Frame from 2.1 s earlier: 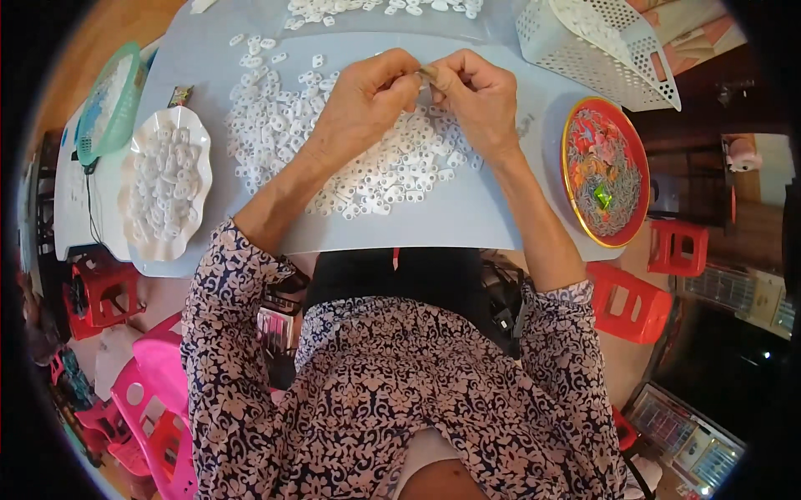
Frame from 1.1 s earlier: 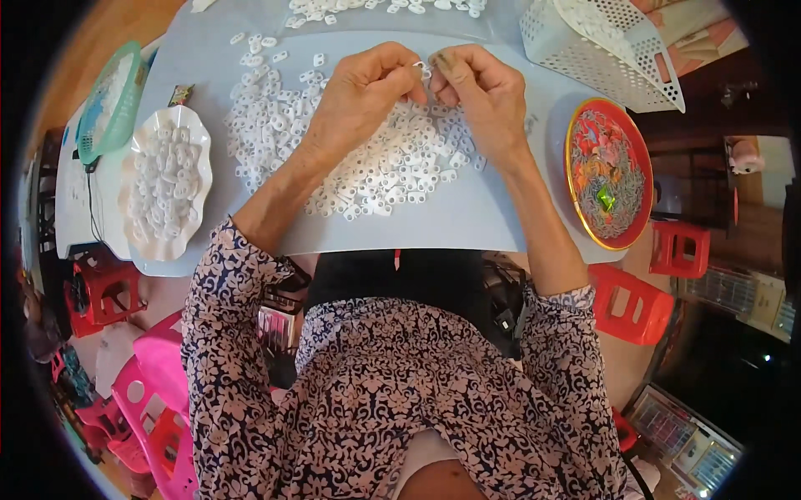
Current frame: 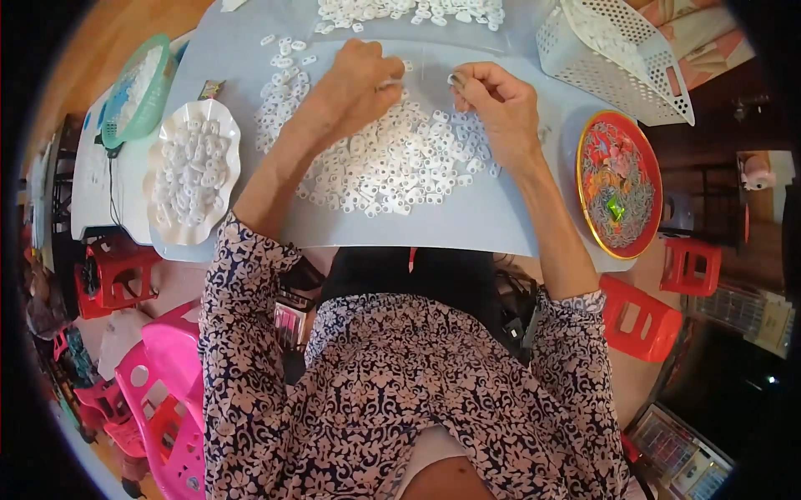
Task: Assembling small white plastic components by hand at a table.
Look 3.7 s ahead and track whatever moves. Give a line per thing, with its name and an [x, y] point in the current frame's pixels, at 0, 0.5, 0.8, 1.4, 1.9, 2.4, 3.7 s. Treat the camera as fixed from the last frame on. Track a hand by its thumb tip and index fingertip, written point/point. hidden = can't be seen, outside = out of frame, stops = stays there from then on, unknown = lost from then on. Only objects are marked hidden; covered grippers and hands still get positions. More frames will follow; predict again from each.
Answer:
small white two-hole plastic insert: [452, 79] [444, 89] [443, 89] [442, 88] [439, 88] [437, 90] [431, 88]
white oval plastic shell: [407, 66] [420, 70] [422, 68] [435, 80] [424, 73] [427, 74] [434, 77]
left hand: [390, 78]/[393, 71] [409, 72]/[420, 80] [411, 66]/[425, 79] [427, 83]/[437, 83] [415, 71]/[425, 66] [417, 71]/[429, 65] [425, 73]/[422, 91]
right hand: [461, 79]/[453, 78] [451, 86]/[444, 78] [450, 87]/[444, 71] [450, 86]/[440, 73] [449, 89]/[441, 71] [447, 91]/[442, 70] [443, 92]/[439, 66]

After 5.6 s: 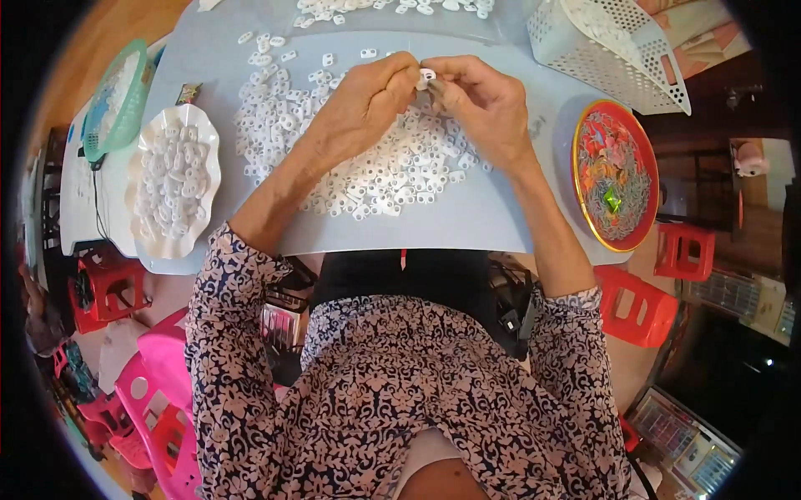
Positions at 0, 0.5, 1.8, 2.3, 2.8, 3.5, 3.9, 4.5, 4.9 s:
small white two-hole plastic insert: [423, 82] [442, 59] hidden hidden hidden hidden hidden hidden hidden
white oval plastic shell: [427, 76] [442, 54] hidden hidden hidden hidden hidden hidden hidden
left hand: [417, 71]/[406, 95] [406, 77]/[403, 88] [303, 8]/[331, 19] [297, 8]/[325, 21] [336, 25]/[350, 39] [362, 42]/[363, 46] [361, 45]/[364, 49] [368, 48]/[364, 53] [370, 49]/[366, 54]
right hand: [432, 87]/[426, 74] [445, 70]/[437, 60] [366, 74]/[362, 68] [361, 82]/[360, 72] [399, 72]/[403, 72] [392, 77]/[390, 72] [412, 50]/[405, 42] [408, 66]/[406, 60] [421, 86]/[416, 76]

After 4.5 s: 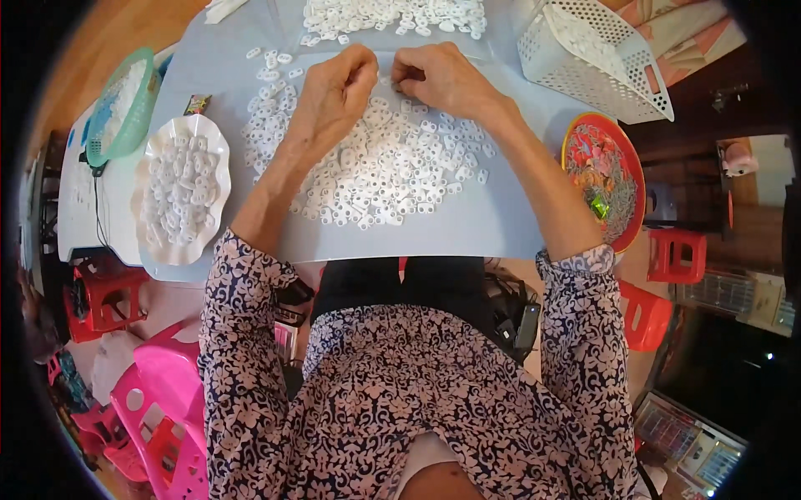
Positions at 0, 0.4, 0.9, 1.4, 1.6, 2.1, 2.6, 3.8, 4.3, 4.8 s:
small white two-hole plastic insert: hidden hidden hidden [403, 107] [400, 85] [400, 74] [398, 75] [408, 90] stops
left hand: [371, 68]/[367, 72] [373, 69]/[369, 73] [378, 77]/[375, 80] [379, 79]/[379, 83] [378, 79]/[379, 85] [394, 86]/[392, 94] [394, 82]/[397, 89] [393, 87]/[397, 93] [403, 90]/[406, 100] [400, 97]/[401, 104]
right hand: [406, 85]/[404, 80] [419, 104]/[413, 95] [415, 107]/[414, 98] [416, 110]/[407, 99] [412, 87]/[407, 84] [410, 68]/[405, 71] [409, 74]/[407, 78] [507, 115]/[510, 114] [432, 79]/[428, 77] [420, 84]/[417, 69]

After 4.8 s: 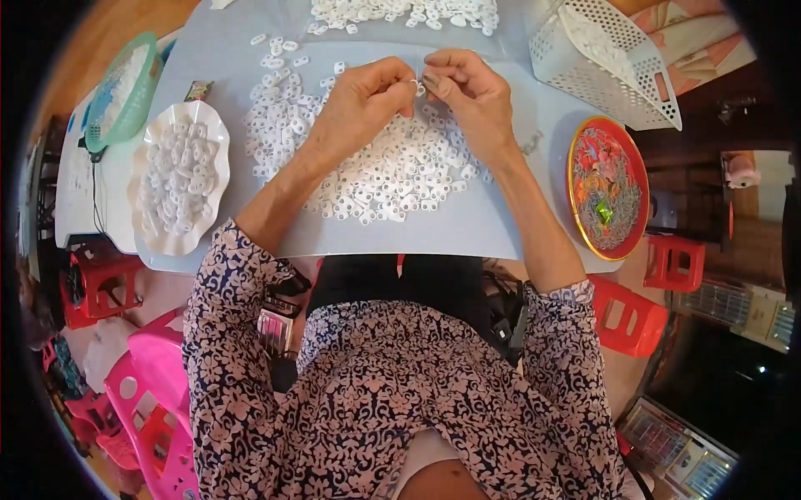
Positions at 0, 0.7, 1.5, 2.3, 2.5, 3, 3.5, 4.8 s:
left hand: [408, 89]/[410, 97] [411, 87]/[411, 97] [413, 89]/[412, 101] [411, 90]/[414, 97] [416, 92]/[417, 100] [412, 88]/[413, 96] [413, 85]/[416, 90] [398, 89]/[396, 85]
right hand: [430, 78]/[428, 62] [433, 79]/[433, 59] [432, 84]/[429, 76] [434, 76]/[429, 85] [433, 79]/[432, 89] [436, 74]/[431, 84] [429, 79]/[426, 89] [437, 77]/[429, 78]

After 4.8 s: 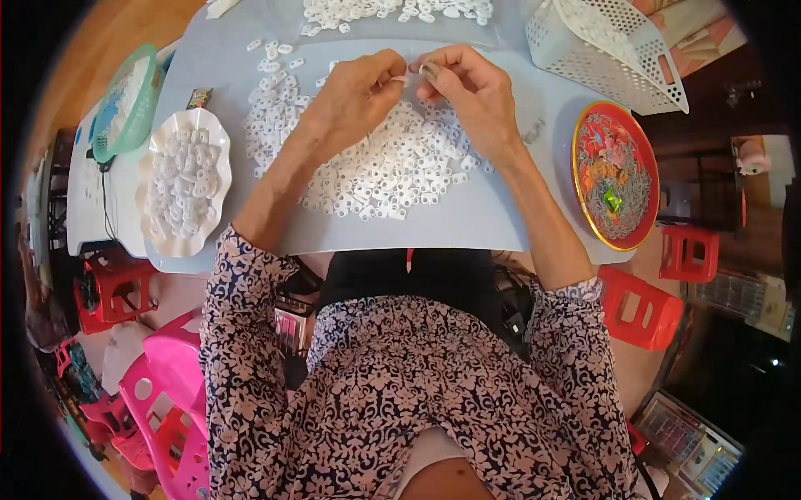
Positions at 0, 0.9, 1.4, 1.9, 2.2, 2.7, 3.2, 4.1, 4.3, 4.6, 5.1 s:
small white two-hole plastic insert: [423, 69] [416, 80] [410, 86] [410, 87] [408, 87] [408, 81] [408, 80] [417, 86] [416, 88] [419, 85] [425, 86]
white oval plastic shell: [402, 77] [400, 64] [401, 64] [402, 66] [400, 67] [411, 70] [411, 69] [416, 76] [416, 78] [419, 80] [424, 84]
left hand: [393, 84]/[392, 80] [391, 57]/[400, 54] [389, 57]/[400, 52] [391, 60]/[403, 55] [389, 57]/[401, 53] [398, 65]/[405, 66] [400, 64]/[399, 89] [404, 70]/[398, 90] [405, 71]/[397, 88] [407, 73]/[400, 91] [411, 78]/[404, 94]
right hand: [431, 69]/[424, 71] [423, 78]/[419, 56] [418, 84]/[416, 59] [417, 86]/[415, 60] [416, 87]/[414, 60] [420, 87]/[416, 61] [424, 83]/[420, 59] [409, 100]/[411, 68] stops

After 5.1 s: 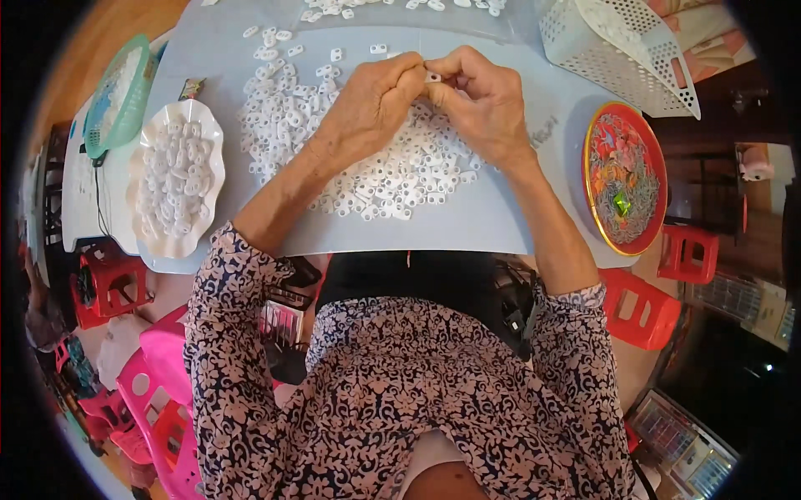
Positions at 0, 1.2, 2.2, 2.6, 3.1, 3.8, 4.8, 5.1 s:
left hand: [418, 69]/[410, 86] [318, 12]/[341, 14] [416, 31]/[421, 28] [438, 23]/[435, 16] [495, 63]/[475, 66] [417, 18]/[417, 18] [335, 7]/[336, 22] [339, 10]/[342, 22]
right hand: [416, 90]/[427, 75] [552, 8]/[549, 4] [299, 74]/[283, 61] [261, 49]/[256, 44] [354, 81]/[362, 74] [364, 44]/[355, 31] [382, 59]/[369, 57] [380, 59]/[372, 52]

